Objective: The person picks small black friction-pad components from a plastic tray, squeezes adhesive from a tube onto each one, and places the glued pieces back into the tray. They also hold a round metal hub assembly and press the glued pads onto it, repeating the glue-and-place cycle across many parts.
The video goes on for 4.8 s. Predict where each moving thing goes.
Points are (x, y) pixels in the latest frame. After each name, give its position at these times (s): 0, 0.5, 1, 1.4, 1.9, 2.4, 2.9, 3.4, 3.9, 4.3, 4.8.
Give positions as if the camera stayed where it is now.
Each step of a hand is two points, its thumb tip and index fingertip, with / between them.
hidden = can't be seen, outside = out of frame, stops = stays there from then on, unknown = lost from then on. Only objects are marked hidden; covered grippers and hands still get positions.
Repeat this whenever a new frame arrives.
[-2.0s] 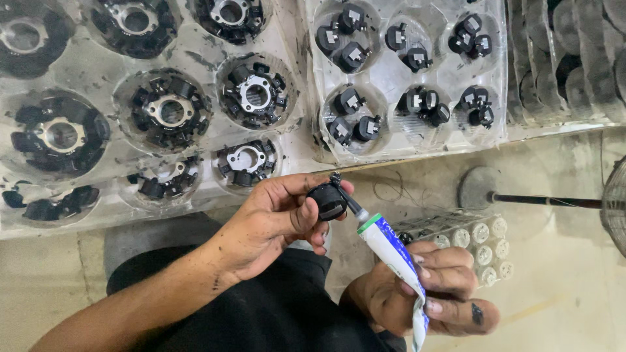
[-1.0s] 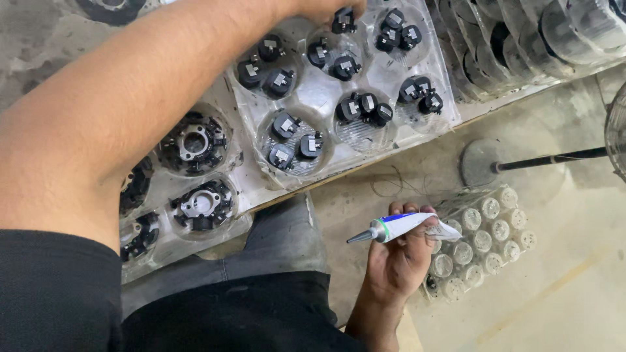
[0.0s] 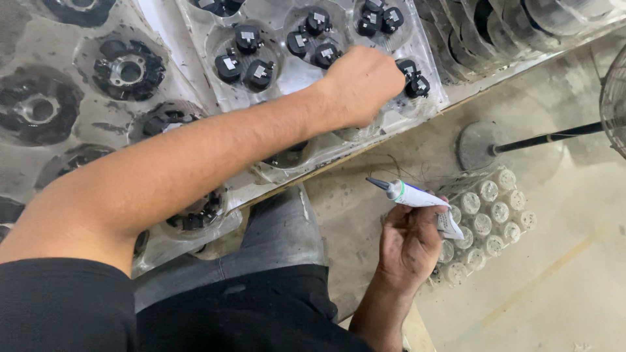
white and blue adhesive tube: (419, 198) (429, 199) (370, 256) (343, 263) (337, 265) (330, 269) (372, 208) (335, 256) (342, 269) (336, 270) (362, 263)
small black round pad: (375, 107) (383, 114) (269, 198) (258, 204) (256, 208) (256, 208) (269, 216) (266, 237) (274, 243) (267, 243) (261, 232)
left hand: (366, 106)/(370, 95) (374, 125)/(385, 104) (273, 218)/(263, 176) (259, 224)/(249, 181) (256, 231)/(250, 187) (260, 234)/(251, 189) (263, 238)/(266, 200) (254, 255)/(270, 219) (262, 257)/(281, 226) (248, 259)/(278, 227) (253, 256)/(270, 211)
right hand: (438, 209)/(443, 201) (449, 214)/(448, 208) (381, 281)/(410, 288) (362, 298)/(389, 296) (358, 291)/(390, 302) (349, 301)/(383, 309) (408, 209)/(426, 200) (366, 287)/(395, 294) (368, 304)/(396, 321) (357, 301)/(388, 321) (397, 289)/(425, 301)

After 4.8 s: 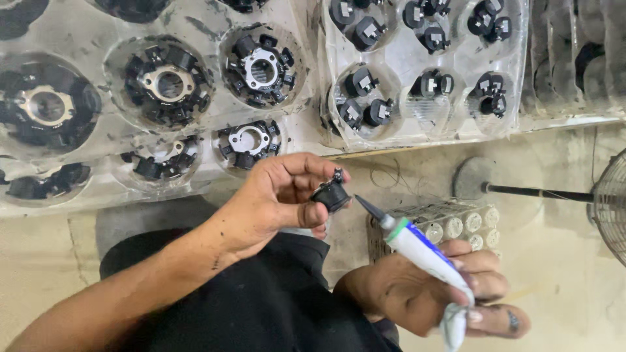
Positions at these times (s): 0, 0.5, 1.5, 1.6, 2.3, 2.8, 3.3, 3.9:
white and blue adhesive tube: (426, 254) (477, 219) (479, 225) (483, 221) (467, 209) (448, 198) (396, 248) (390, 250)
small black round pad: (332, 195) (438, 113) (436, 123) stops
small black round pad: (426, 85) hidden hidden hidden hidden (359, 145) (322, 166) (319, 171)
left hand: (326, 216)/(342, 178) (426, 125)/(442, 97) (418, 105)/(434, 80) (413, 97)/(421, 79) (419, 94)/(440, 74) (362, 175)/(374, 113) (320, 193)/(331, 146) (321, 201)/(328, 152)
right hand: (468, 289)/(481, 306) (496, 241)/(500, 231) (502, 247)/(503, 233) (498, 240)/(501, 226) (486, 228)/(487, 215) (467, 216)/(476, 204) (419, 276)/(440, 294) (405, 275)/(427, 300)

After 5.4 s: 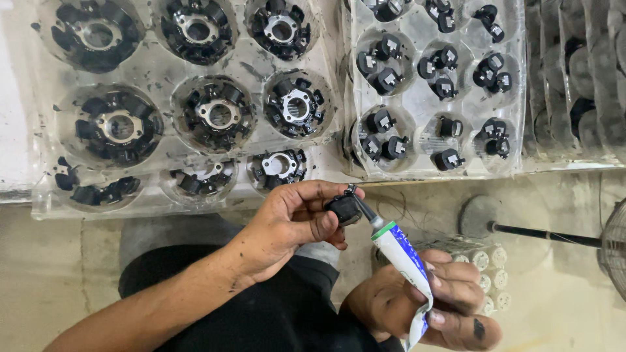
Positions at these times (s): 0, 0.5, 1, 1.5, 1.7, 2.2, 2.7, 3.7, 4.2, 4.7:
white and blue adhesive tube: (403, 258) (404, 261) (477, 283) (478, 295) (475, 290) (476, 282) (471, 248) (426, 276) (428, 283) (432, 283)
small black round pad: (343, 208) (341, 209) (397, 165) hidden hidden hidden hidden (433, 141) stops
small black round pad: (451, 127) (451, 127) (451, 127) (451, 127) (451, 127) (450, 139) (449, 155) (376, 198) (377, 203) (377, 206)
left hand: (338, 220)/(356, 195) (331, 216)/(354, 198) (391, 189)/(400, 152) (417, 142)/(423, 123) (410, 138)/(419, 122) (445, 122)/(455, 114) (431, 168)/(427, 142) (366, 218)/(387, 181) (371, 226)/(389, 186) (378, 231)/(390, 188)
right hand: (431, 278)/(448, 311) (429, 284)/(452, 311) (509, 310)/(510, 330) (513, 325)/(508, 345) (505, 314)/(502, 337) (501, 303)/(494, 318) (488, 264)/(489, 256) (449, 301)/(474, 329) (446, 314)/(460, 337) (453, 308)/(469, 336)

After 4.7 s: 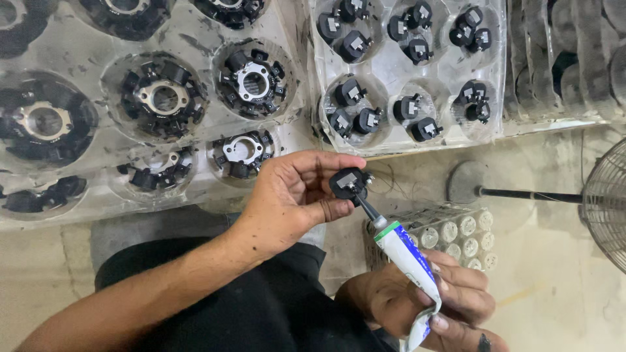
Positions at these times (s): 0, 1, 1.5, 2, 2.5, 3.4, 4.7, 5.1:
white and blue adhesive tube: (409, 259) (427, 184) (400, 249) (391, 250) (392, 253) (476, 266) (445, 264) (451, 247)
small black round pad: (347, 183) (329, 180) (328, 196) (331, 205) (331, 202) (407, 122) (428, 93) (428, 93)
small black round pad: (477, 111) (477, 111) (477, 111) (477, 111) (477, 111) (477, 111) hidden (475, 128)
left hand: (351, 209)/(361, 162) (322, 188)/(340, 165) (316, 204)/(342, 183) (320, 212)/(347, 190) (319, 209)/(346, 190) (396, 148)/(411, 108) (473, 121)/(474, 121) (460, 125)/(476, 118)
right hand: (430, 284)/(448, 310) (461, 201)/(464, 179) (418, 288)/(434, 307) (412, 294)/(422, 309) (410, 291)/(428, 315) (514, 300)/(500, 305) (478, 284)/(482, 269) (476, 275)/(476, 271)

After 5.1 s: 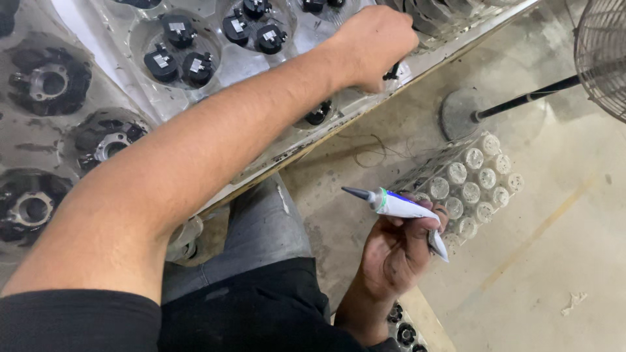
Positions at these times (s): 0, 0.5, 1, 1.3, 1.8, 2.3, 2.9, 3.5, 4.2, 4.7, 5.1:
white and blue adhesive tube: (403, 207) (406, 226) (349, 253) (332, 262) (332, 263) (327, 265) (320, 260) (346, 235) (307, 246) (307, 245) (381, 249)
small black round pad: (390, 70) (303, 118) (248, 197) (239, 205) (242, 210) (242, 211) (245, 206) (237, 214) (228, 221) (225, 220) (241, 205)
left hand: (374, 75)/(385, 61) (311, 148)/(313, 87) (265, 219)/(252, 168) (255, 228)/(242, 176) (259, 236)/(246, 183) (260, 236)/(248, 184) (263, 230)/(250, 177) (232, 233)/(252, 189) (219, 234)/(251, 196) (209, 229)/(250, 198) (248, 224)/(245, 174)
right hand: (435, 226)/(437, 221) (435, 259)/(440, 252) (372, 289)/(407, 296) (350, 295)/(389, 312) (355, 296)/(383, 318) (350, 298)/(381, 319) (340, 295)/(377, 313) (367, 257)/(404, 247) (333, 262)/(363, 286) (333, 258)/(367, 286) (399, 266)/(421, 280)

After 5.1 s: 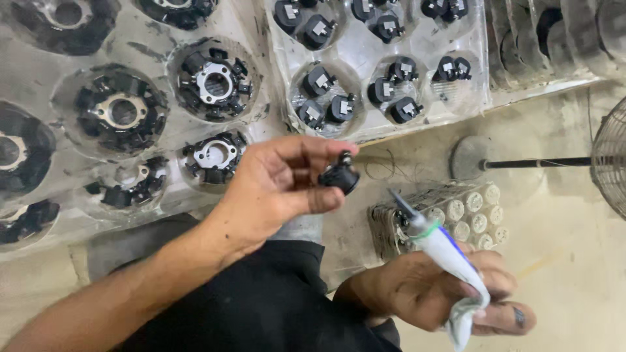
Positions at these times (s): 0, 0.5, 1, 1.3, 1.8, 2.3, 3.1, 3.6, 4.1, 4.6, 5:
white and blue adhesive tube: (449, 256) (475, 269) (459, 256) (433, 238) (340, 205) (278, 170) (239, 164) (204, 244) (195, 242) (191, 248) (197, 241)
small black round pad: (339, 177) (467, 98) (446, 100) (449, 93) stops
round black and metal hub assembly: (6, 152) (6, 152) (6, 152) (6, 152) (6, 152) outside outside outside outside outside outside
left hand: (341, 196)/(347, 150) (454, 89)/(474, 82) (431, 98)/(447, 88) (405, 108)/(423, 81) outside (47, 165)/(12, 153) outside outside outside outside outside
right hand: (474, 275)/(478, 294) (502, 293)/(500, 314) (482, 275)/(481, 298) (463, 255)/(466, 275) (365, 219)/(387, 235) (303, 163)/(292, 157) (271, 164)/(282, 157) (211, 260)/(262, 267) (207, 255)/(251, 272) (202, 281)/(253, 282) (204, 276)/(265, 280)

